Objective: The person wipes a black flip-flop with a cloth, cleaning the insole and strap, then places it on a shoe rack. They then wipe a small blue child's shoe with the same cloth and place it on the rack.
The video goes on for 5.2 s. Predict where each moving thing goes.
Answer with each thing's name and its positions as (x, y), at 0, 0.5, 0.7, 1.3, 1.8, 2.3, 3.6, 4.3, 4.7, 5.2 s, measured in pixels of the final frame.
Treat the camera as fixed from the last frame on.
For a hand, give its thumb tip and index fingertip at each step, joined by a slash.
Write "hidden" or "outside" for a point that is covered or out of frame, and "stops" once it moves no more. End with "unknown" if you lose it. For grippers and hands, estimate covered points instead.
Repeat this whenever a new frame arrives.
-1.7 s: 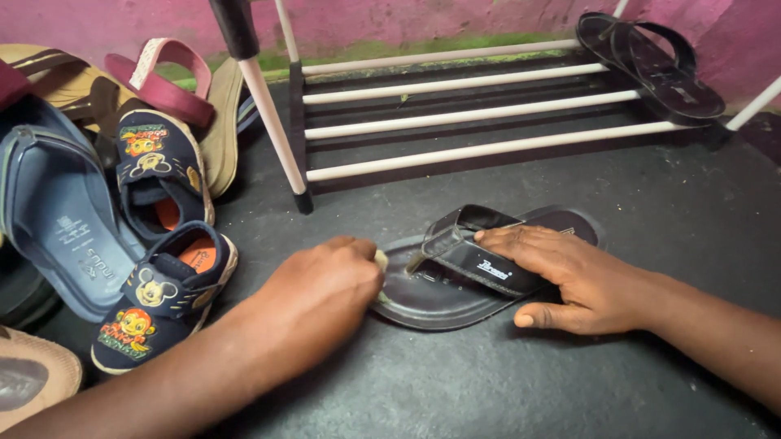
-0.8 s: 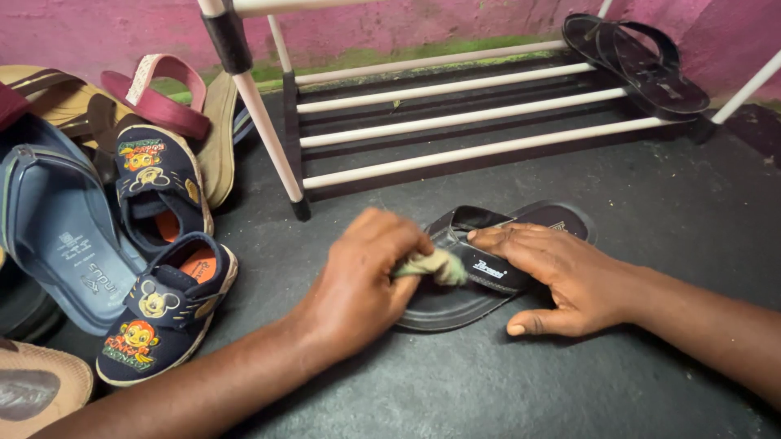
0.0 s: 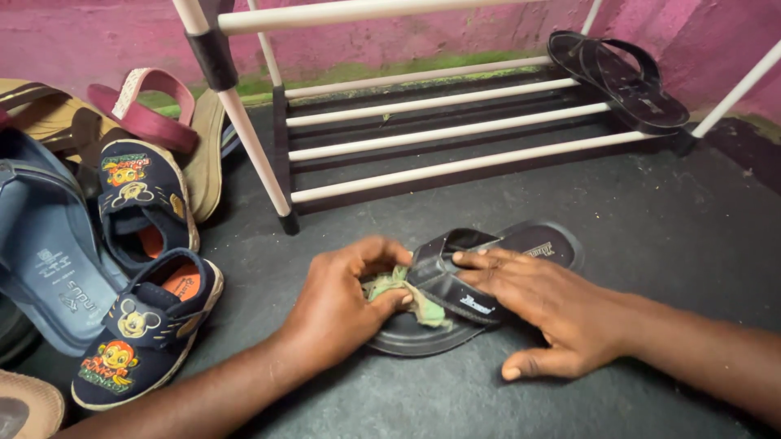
black flip-flop: (464, 289) (461, 295) (458, 297) (461, 289) (464, 293) (496, 257) (494, 289) (489, 258) (488, 264) (483, 257)
green and beige cloth: (405, 296) (389, 298) (401, 311) (452, 358) (462, 304) (530, 255) hidden (521, 271) hidden hidden
left hand: (407, 293)/(402, 263) (385, 290)/(398, 249) (406, 309)/(417, 246) (474, 367)/(457, 232) (425, 302)/(383, 214) (425, 315)/(426, 246) (454, 380)/(493, 329) (448, 354)/(473, 311) (455, 349)/(488, 303) (444, 345)/(480, 292)
right hand: (506, 375)/(466, 276) (504, 373)/(461, 282) (504, 378)/(461, 287) (483, 384)/(468, 363) (490, 335)/(466, 318) (546, 259)/(544, 243) (524, 295)/(507, 272) (510, 346)/(486, 325) (551, 236)/(524, 217) (574, 166)/(554, 132)

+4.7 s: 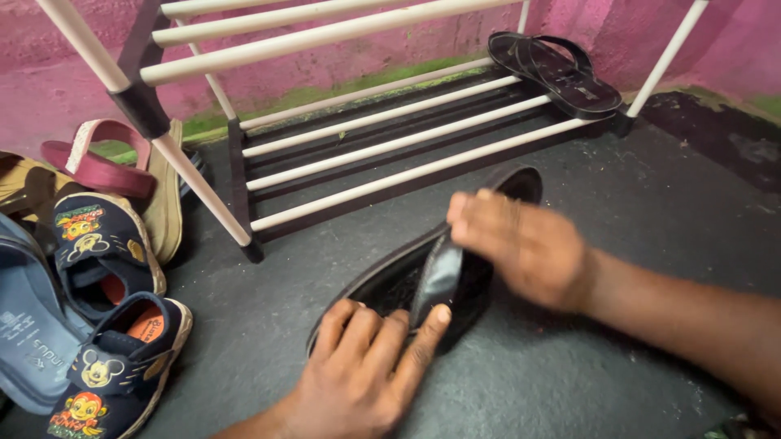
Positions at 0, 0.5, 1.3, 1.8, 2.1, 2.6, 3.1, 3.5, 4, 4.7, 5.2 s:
black flip-flop: (433, 271) (427, 264) (418, 305) (414, 302) (421, 303) stops
green and beige cloth: hidden hidden (449, 266) (441, 261) (472, 236) (458, 238) (457, 240) (486, 241) (465, 223) (436, 288) (469, 227)
left hand: (413, 357)/(436, 308) (403, 355)/(427, 299) (371, 345)/(381, 270) (370, 340)/(382, 265) (372, 339)/(382, 265) (373, 338)/(379, 264) (375, 339)/(380, 269) (371, 336)/(381, 267) (370, 336)/(379, 265) stops
right hand: (485, 236)/(457, 222) (504, 165)/(478, 137) (467, 267)/(450, 256) (466, 273)/(452, 263) (483, 246)/(473, 238) (467, 246)/(456, 235) (464, 251)/(447, 242) (497, 248)/(477, 249) (470, 229)/(458, 220) (468, 288)/(443, 290) (483, 240)/(466, 235)

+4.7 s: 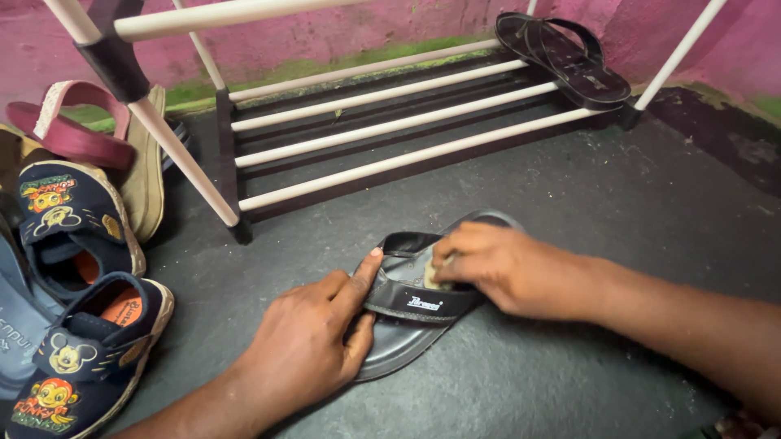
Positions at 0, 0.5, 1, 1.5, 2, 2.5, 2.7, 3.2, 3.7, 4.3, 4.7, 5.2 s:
black flip-flop: (421, 290) (422, 288) (422, 288) (424, 294) (450, 312) (454, 309) (456, 310) (448, 307) stops
green and beige cloth: (434, 274) (470, 212) (487, 208) (436, 240) (446, 252) (434, 288) (451, 288) (508, 269) (516, 238) (507, 240) (474, 261) (456, 292)
left hand: (365, 321)/(377, 249) (364, 323)/(378, 245) (366, 319)/(378, 247) (370, 322)/(385, 253) (392, 329)/(414, 269) (390, 325)/(408, 256) (388, 327)/(409, 253) (387, 326)/(395, 245) (381, 321)/(392, 248) (381, 322)/(394, 254) stops
right hand: (468, 276)/(442, 277) (485, 226)/(468, 220) (499, 213)/(480, 205) (460, 255)/(442, 249) (441, 265)/(437, 243) (445, 299)/(427, 279) (440, 319)/(417, 295) (514, 292)/(483, 289) (521, 252)/(487, 249) (513, 249)/(486, 249) (474, 269)/(458, 262) (465, 293)/(451, 293)

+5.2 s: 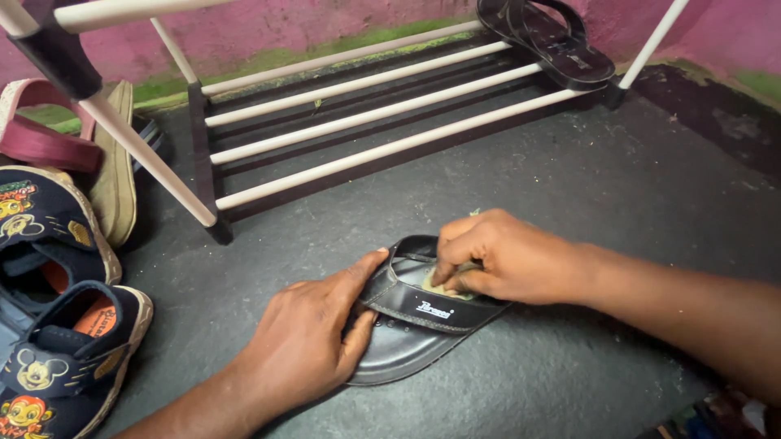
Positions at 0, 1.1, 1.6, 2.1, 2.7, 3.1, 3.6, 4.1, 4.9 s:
black flip-flop: (437, 300) (438, 296) (442, 301) (444, 299) (450, 306) (443, 319) (427, 297) (377, 253) (449, 184)
green and beige cloth: (447, 283) (434, 228) (522, 262) (499, 246) (443, 238) (448, 215) (445, 228) (507, 204) (528, 234)
left hand: (367, 317)/(381, 247) (363, 312)/(371, 254) (367, 311)/(375, 252) (369, 307)/(369, 281) (370, 306)/(370, 279) (374, 338)/(394, 290) (356, 310)/(365, 270) (296, 278)/(297, 243) (373, 144)/(388, 85)
right hand: (456, 283)/(441, 284) (429, 301)/(411, 287) (513, 271)/(498, 275) (496, 238)/(483, 242) (448, 239)/(447, 224) (441, 288)/(424, 265) (440, 252)/(459, 229) (498, 198)/(514, 198) (576, 160)/(552, 177)

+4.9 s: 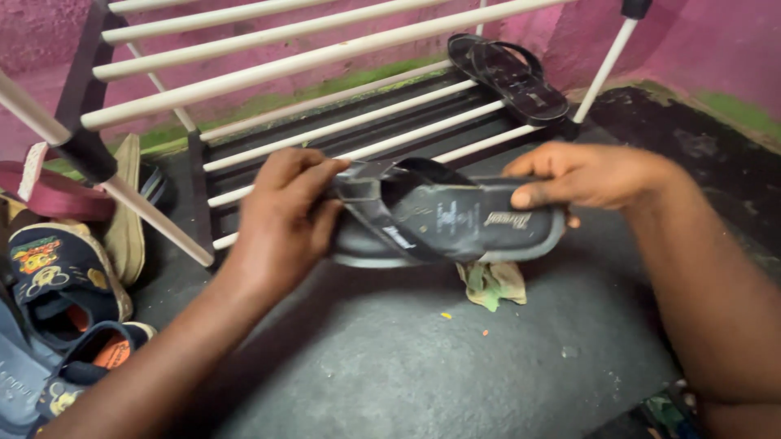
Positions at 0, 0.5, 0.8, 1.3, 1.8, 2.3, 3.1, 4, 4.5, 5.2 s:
black flip-flop: (425, 217) (472, 93) (472, 105) (466, 92) (466, 85) (461, 95) stops
green and beige cloth: (492, 283) (492, 283) (492, 283) (492, 283) (492, 283) (492, 283) (492, 283) (492, 283) (492, 283) (374, 301)
small blue child's shoe: (88, 370) (88, 370) (88, 370) (88, 370) (88, 370) (88, 370) (88, 370) outside (219, 401) (311, 359)
left hand: (339, 202)/(346, 158) (497, 154)/(471, 136) (511, 144)/(488, 141) (495, 126)/(486, 122) (498, 122)/(483, 131) (475, 152)/(449, 91) (234, 384)/(160, 288) (158, 382)/(143, 352) (208, 383)/(229, 358) (347, 378)/(317, 301)
right hand: (517, 202)/(503, 214) (526, 107)/(517, 128) (514, 117)/(507, 139) (512, 134)/(516, 114) (506, 141)/(518, 109) (485, 156)/(508, 83) (283, 394)/(190, 295) (224, 432)/(163, 357) (442, 362)/(413, 298) (385, 322)/(373, 311)

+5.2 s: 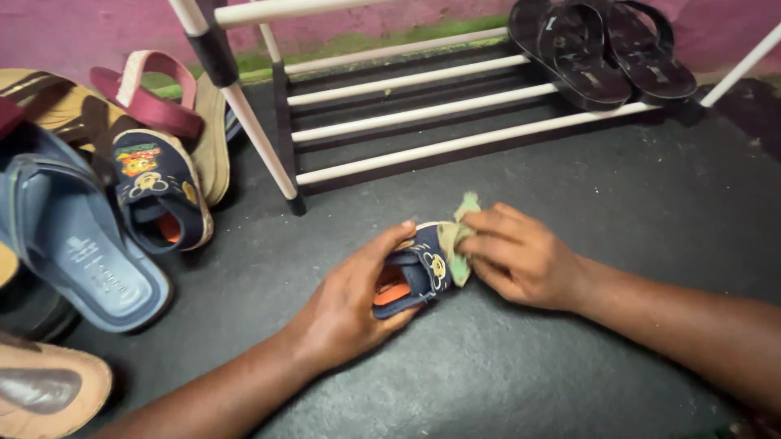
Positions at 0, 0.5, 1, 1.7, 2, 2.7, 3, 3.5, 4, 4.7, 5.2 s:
green and beige cloth: (459, 239) (463, 216) (462, 213) (458, 219) (452, 237) (469, 199) (454, 266) (450, 278) (449, 281) (435, 294) (456, 262)
small blue child's shoe: (415, 268) (424, 269) (409, 252) (416, 241) (425, 260) (435, 251) (432, 252) stops
left hand: (425, 306)/(411, 221) (423, 306)/(409, 216) (387, 242)/(379, 218) (403, 268)/(417, 266) (414, 292)/(430, 272) (416, 288)/(431, 272) (413, 284)/(426, 270) (414, 283)/(427, 272) (415, 288)/(426, 271) (412, 292)/(423, 284) (414, 291)/(422, 279)
right hand: (469, 262)/(462, 245) (486, 242)/(466, 228) (492, 226)/(476, 215) (459, 266)/(446, 253) (463, 281)/(452, 275) (490, 228)/(474, 213) (468, 301)/(455, 298) (464, 310)/(457, 305) (469, 313)/(457, 306) (456, 332)/(445, 317) (465, 298)/(454, 295)

